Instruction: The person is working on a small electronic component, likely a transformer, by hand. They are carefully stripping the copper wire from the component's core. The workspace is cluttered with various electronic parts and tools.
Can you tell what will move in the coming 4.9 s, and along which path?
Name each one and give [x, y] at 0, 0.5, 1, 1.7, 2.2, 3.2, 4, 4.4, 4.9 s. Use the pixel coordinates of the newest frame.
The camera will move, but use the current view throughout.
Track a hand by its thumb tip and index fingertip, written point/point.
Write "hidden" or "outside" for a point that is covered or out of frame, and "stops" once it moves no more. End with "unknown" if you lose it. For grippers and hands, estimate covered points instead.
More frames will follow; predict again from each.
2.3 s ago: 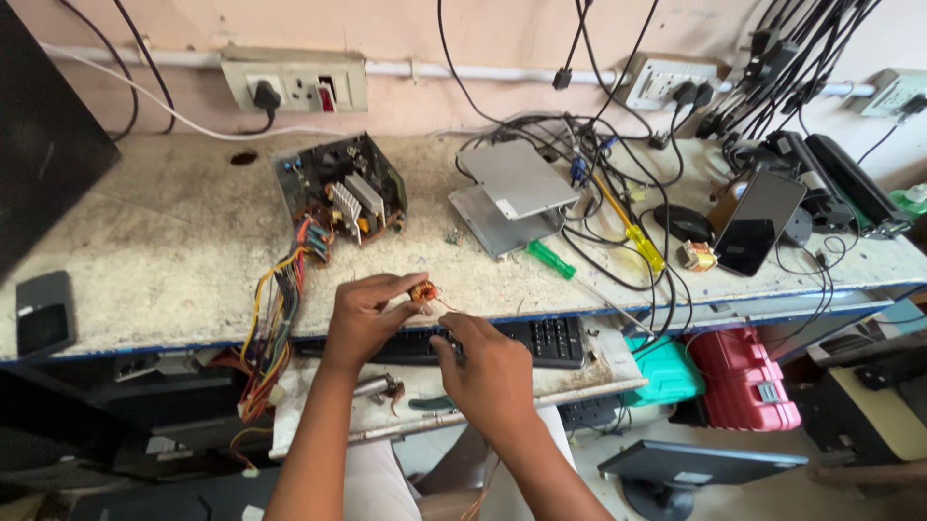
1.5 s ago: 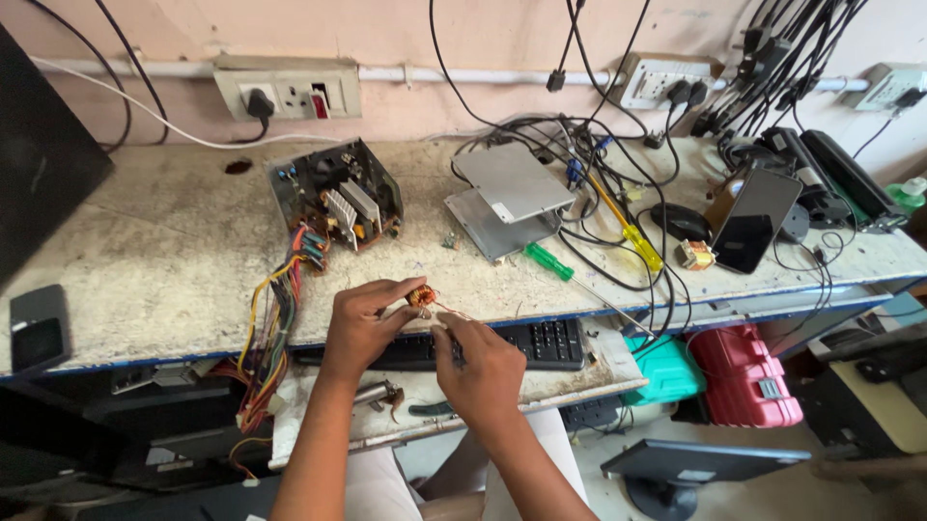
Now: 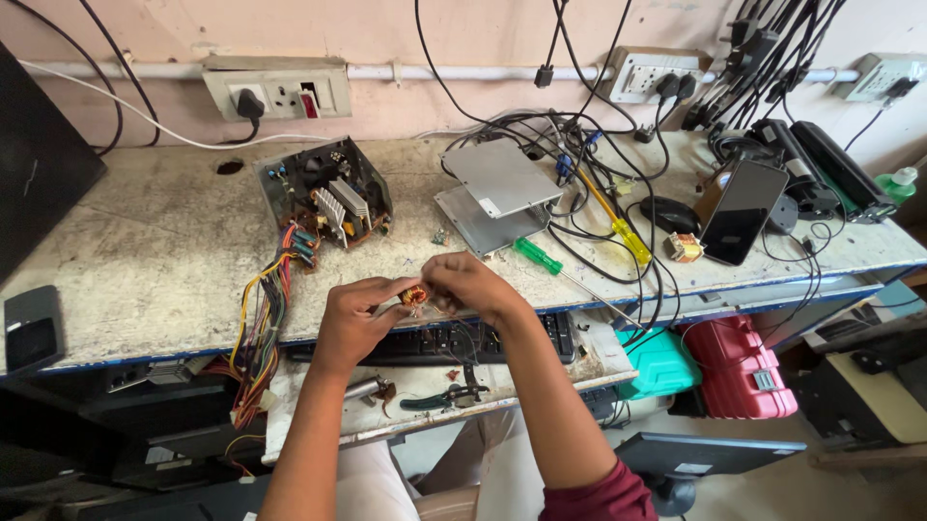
long thin copper wire strand: [471, 344] [484, 385] [487, 369] [488, 391] [493, 391] [474, 378] [473, 392] [476, 390] [469, 384]
right hand: [424, 271]/[425, 285] [441, 276]/[448, 250] [460, 262]/[454, 250] [652, 296]/[646, 289] [552, 352]/[543, 356] [427, 290]/[423, 290] stops

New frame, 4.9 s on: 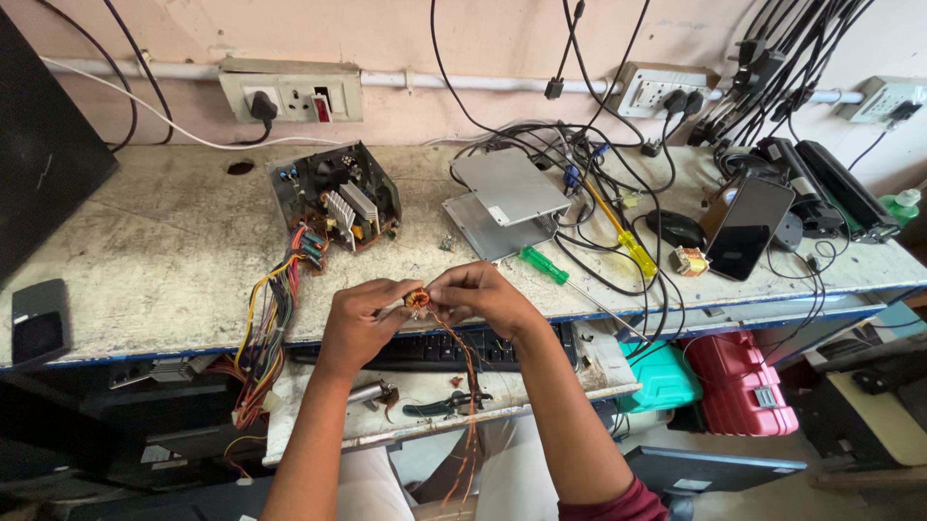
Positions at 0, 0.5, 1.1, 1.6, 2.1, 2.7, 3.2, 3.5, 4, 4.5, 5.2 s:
long thin copper wire strand: [474, 391] [478, 372] [477, 381] [479, 385] [475, 384] [475, 390] [486, 399] [480, 406] [472, 406] [472, 388] [474, 383]
right hand: [435, 293]/[432, 299] [441, 292]/[437, 296] [437, 281]/[436, 291] [444, 294]/[439, 297] [439, 293]/[436, 300] [428, 319]/[434, 304] [452, 317]/[465, 293] [447, 321]/[468, 292] [429, 307]/[446, 275] [430, 278]/[425, 286] [492, 307]/[487, 304]

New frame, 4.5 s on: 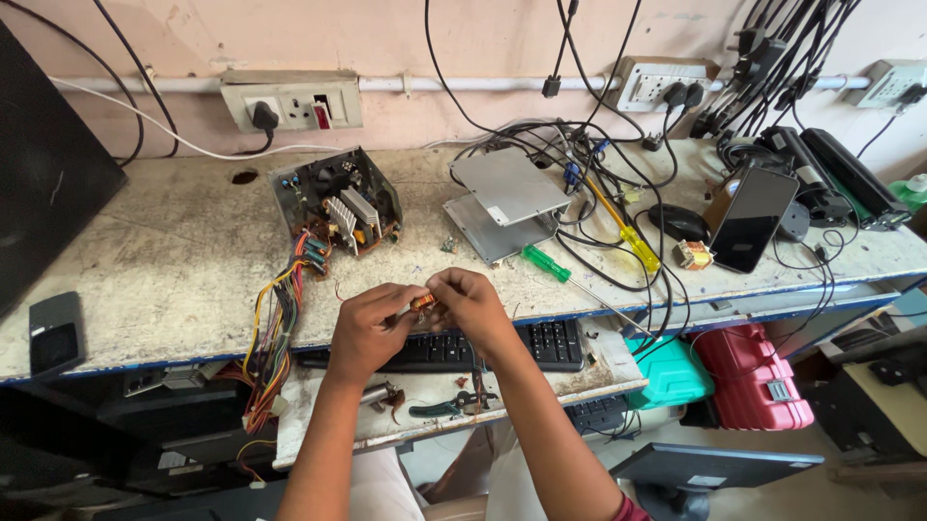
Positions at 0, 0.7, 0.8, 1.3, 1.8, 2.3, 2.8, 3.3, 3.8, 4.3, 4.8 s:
small copper-wound toroidal coil: [423, 301] [420, 299] [421, 299] [427, 307] [427, 307] [424, 308] [420, 305] [419, 303] [396, 274] [381, 268] [403, 282]
long thin copper wire strand: [478, 388] [479, 384] [483, 383] [480, 383] [479, 392] [482, 388] [493, 390] [481, 383] [465, 299] [466, 350] [513, 382]
left hand: [416, 314]/[423, 287] [413, 312]/[420, 286] [413, 314]/[421, 286] [421, 319]/[431, 293] [420, 319]/[431, 297] [416, 324]/[427, 294] [421, 321]/[425, 293] [424, 319]/[421, 288] [406, 282]/[393, 258] [394, 276]/[377, 250] [411, 293]/[399, 264]
right hand: [434, 280]/[430, 287] [496, 307]/[492, 304] [517, 279]/[511, 283] [553, 258]/[552, 258] [465, 295]/[427, 261] [523, 252]/[523, 246] [688, 332]/[713, 325] [756, 500]/[718, 479] outside/[913, 418] outside/[921, 443] [843, 255]/[787, 244]

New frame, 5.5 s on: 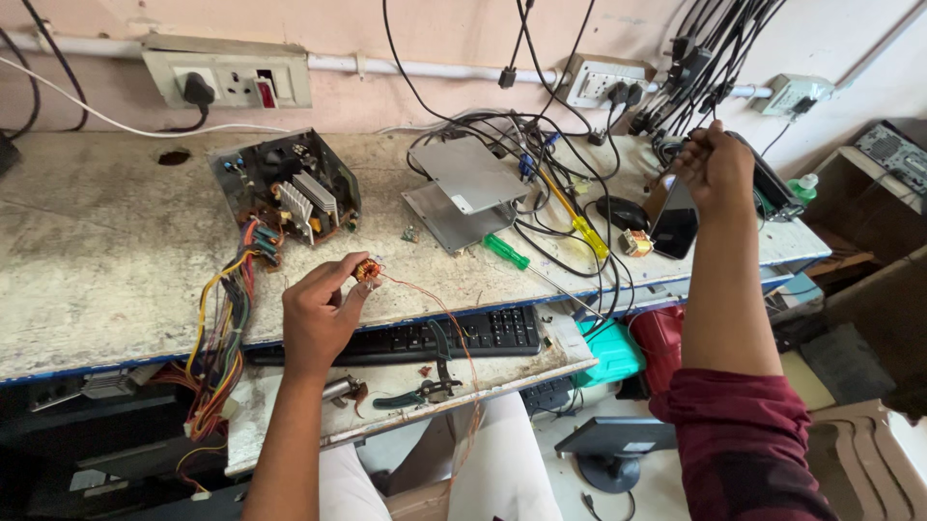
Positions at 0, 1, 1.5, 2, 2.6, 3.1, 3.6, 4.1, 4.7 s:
small copper-wound toroidal coil: [368, 269] [368, 271] [371, 274] [364, 279] [355, 282] [349, 285] stops
long thin copper wire strand: [472, 369] [466, 370] [463, 371] [438, 367] [435, 352] [425, 359] [434, 371] [373, 295] [507, 448]
left hand: [374, 284]/[365, 251] [377, 286]/[368, 254] [375, 291]/[369, 257] [358, 293]/[369, 259] [364, 290]/[360, 265] [352, 293]/[355, 270] [351, 293]/[354, 272] [349, 289]/[354, 268] [353, 301]/[356, 273]
right hand: [719, 124]/[698, 137] [604, 165]/[606, 157] [515, 207]/[509, 194] [393, 281]/[388, 272] [385, 274]/[373, 278] [375, 285]/[370, 300] [392, 290]/[373, 298] [385, 304]/[372, 289] [362, 295]/[358, 290]

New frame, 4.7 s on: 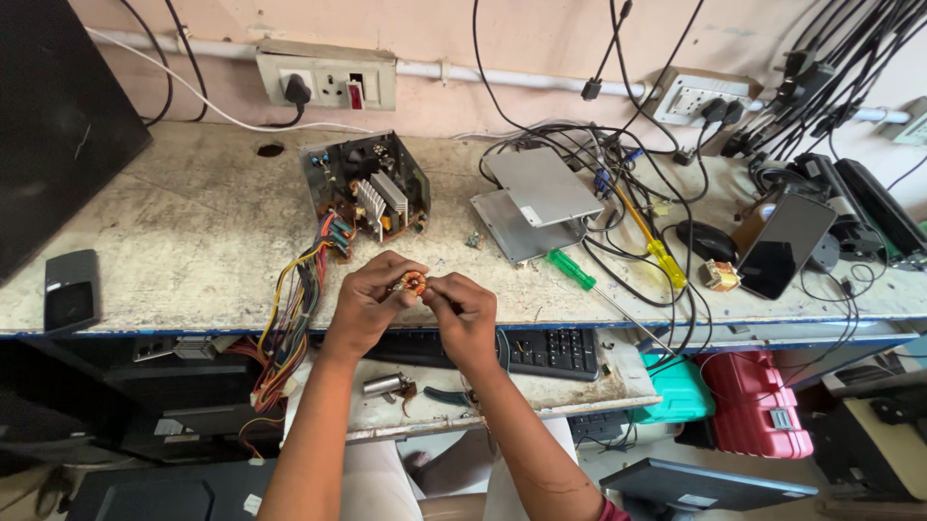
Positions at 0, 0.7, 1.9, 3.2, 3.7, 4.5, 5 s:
small copper-wound toroidal coil: [414, 282] [420, 286] [406, 268] [409, 265] [436, 278] stops
long thin copper wire strand: [558, 470] [518, 434] [496, 386] [408, 341] [435, 350] [487, 291] [521, 309]
left hand: [419, 300]/[425, 272] [424, 306]/[431, 275] [407, 282]/[416, 258] [413, 281]/[416, 251] [441, 294]/[441, 265] [447, 304]/[448, 271] [445, 303]/[448, 271]
right hand: [428, 294]/[424, 289] [429, 293]/[419, 284] [434, 287]/[428, 292] [463, 272]/[456, 263] [455, 279]/[454, 278] [487, 329]/[480, 330] [555, 354]/[533, 333]

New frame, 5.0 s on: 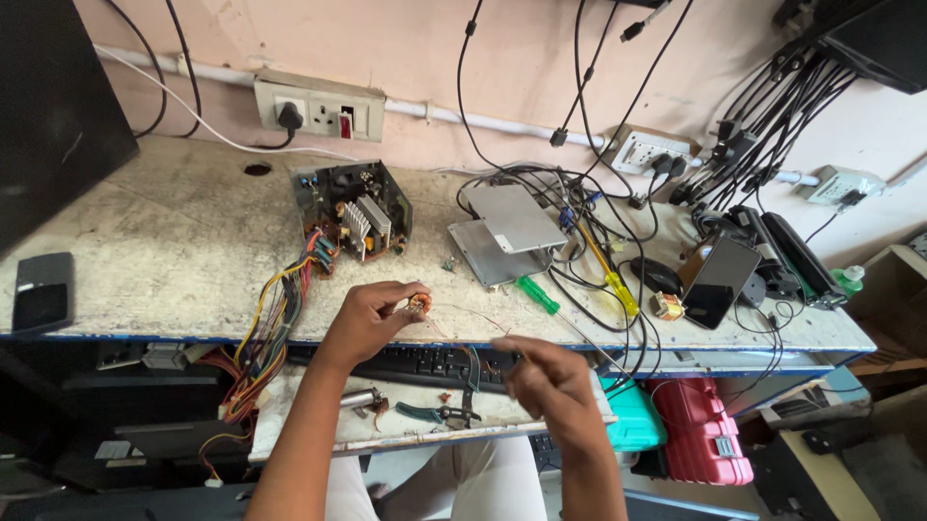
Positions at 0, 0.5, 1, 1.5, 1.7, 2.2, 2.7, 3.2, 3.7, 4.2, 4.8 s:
small copper-wound toroidal coil: [419, 302] [421, 313] [414, 305] [396, 296] [379, 288] [369, 291] [388, 293] [399, 283] [404, 285] [407, 282] [414, 283]
long thin copper wire strand: [492, 326] [508, 371] [452, 358] [412, 308] [395, 296] [384, 298] [402, 296] [453, 262] [466, 279] [446, 279] [440, 272]
left hand: [422, 322]/[426, 292] [425, 334]/[428, 306] [420, 321]/[421, 292] [397, 306]/[403, 287] [376, 296]/[392, 279] [361, 308]/[387, 281] [378, 301]/[392, 278] [402, 293]/[405, 268] [407, 302]/[402, 278] [395, 290]/[402, 277] [413, 294]/[417, 270]
right hand: [521, 367]/[503, 348] [659, 349]/[648, 331] [480, 335]/[458, 289] [413, 306]/[412, 300] [393, 298]/[392, 309] [383, 299]/[379, 316] [397, 300]/[393, 301] [407, 286]/[405, 279] [414, 293]/[417, 294] [414, 286]/[416, 291] [416, 292]/[411, 288]

